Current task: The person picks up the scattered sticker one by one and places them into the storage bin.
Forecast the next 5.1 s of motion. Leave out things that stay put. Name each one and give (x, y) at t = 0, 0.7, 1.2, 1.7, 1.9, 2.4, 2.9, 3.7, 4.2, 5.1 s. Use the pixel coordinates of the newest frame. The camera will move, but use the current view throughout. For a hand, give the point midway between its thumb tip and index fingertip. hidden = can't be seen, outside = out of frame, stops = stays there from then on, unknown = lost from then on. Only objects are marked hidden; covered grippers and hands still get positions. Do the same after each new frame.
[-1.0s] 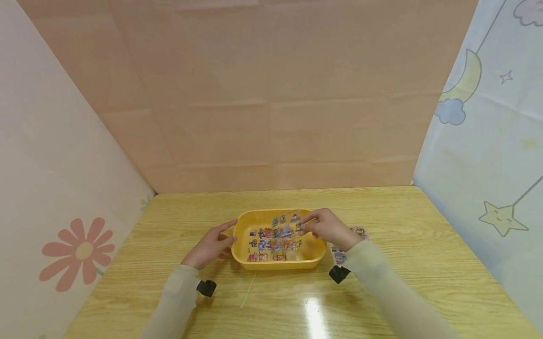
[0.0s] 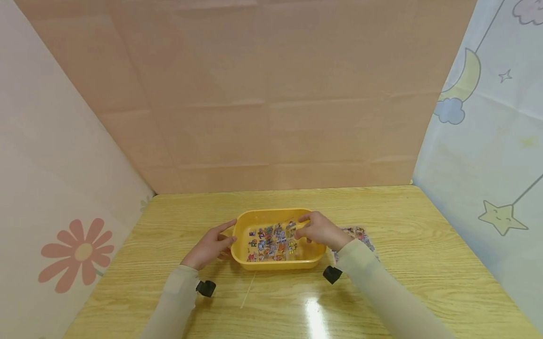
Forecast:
right hand: (299, 230) (298, 231) (299, 229) (311, 223) (321, 221) (343, 226) (356, 232) (364, 238) stops

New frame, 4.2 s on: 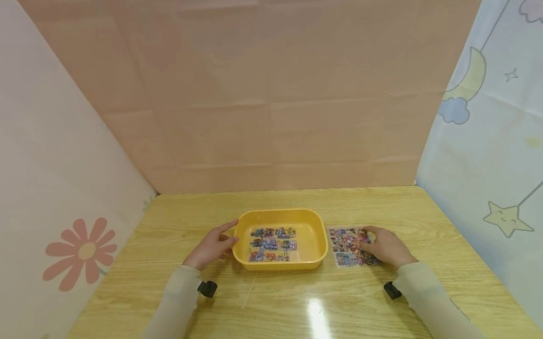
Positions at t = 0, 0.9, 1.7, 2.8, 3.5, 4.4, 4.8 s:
clear sticker sheet with small cartoon figures: (352, 246) (352, 245) (352, 246) (352, 244) (352, 240) (352, 233) (352, 232)
right hand: (366, 239) (367, 240) (373, 238) (375, 239) (376, 234) (379, 226) (379, 224)

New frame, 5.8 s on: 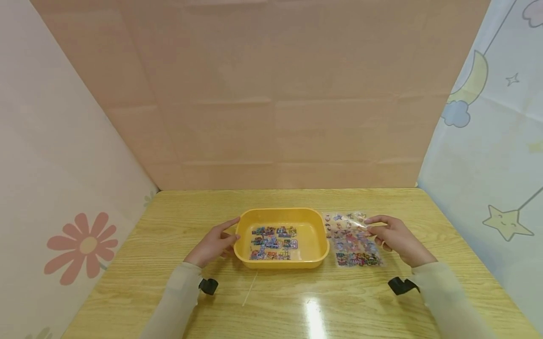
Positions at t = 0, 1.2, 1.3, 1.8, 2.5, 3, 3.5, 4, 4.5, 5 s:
clear sticker sheet with small cartoon figures: (349, 232) (330, 228) (327, 228) (312, 228) (297, 233) (291, 235) (287, 238) (284, 240) (274, 243) (274, 243)
right hand: (373, 225) (353, 222) (351, 222) (336, 222) (317, 225) (309, 227) (309, 225) (307, 227) (306, 226) (314, 220)

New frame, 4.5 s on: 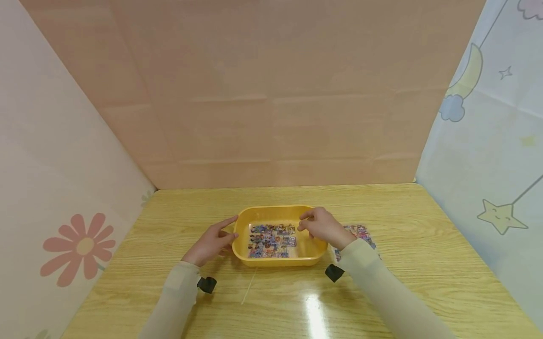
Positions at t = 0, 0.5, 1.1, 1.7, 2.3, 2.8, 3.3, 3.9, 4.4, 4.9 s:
right hand: (303, 223) (311, 218) (329, 219) (339, 223) (352, 227) (360, 230) (364, 236) stops

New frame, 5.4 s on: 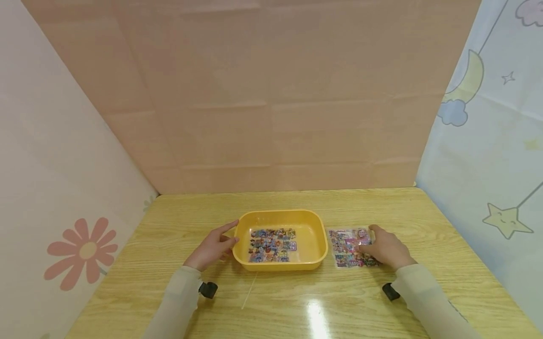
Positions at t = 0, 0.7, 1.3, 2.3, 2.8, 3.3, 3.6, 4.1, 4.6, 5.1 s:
clear sticker sheet with pink cartoons: (352, 248) (352, 247) (352, 246) (351, 241) (351, 237) (351, 235) (350, 234) (350, 232) (349, 231) (346, 231)
right hand: (369, 240) (374, 241) (375, 241) (376, 237) (377, 233) (377, 229) (377, 228) (376, 226) stops

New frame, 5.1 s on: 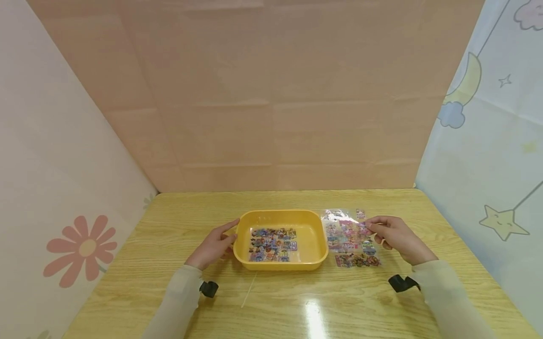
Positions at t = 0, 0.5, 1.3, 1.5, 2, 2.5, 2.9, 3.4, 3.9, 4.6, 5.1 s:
clear sticker sheet with pink cartoons: (346, 231) (342, 230) (328, 228) (323, 228) (314, 229) (304, 231) (297, 233) (290, 236) (287, 239) stops
right hand: (373, 226) (367, 225) (350, 223) (347, 222) (337, 223) (328, 224) (319, 227) (311, 230) (309, 230) stops

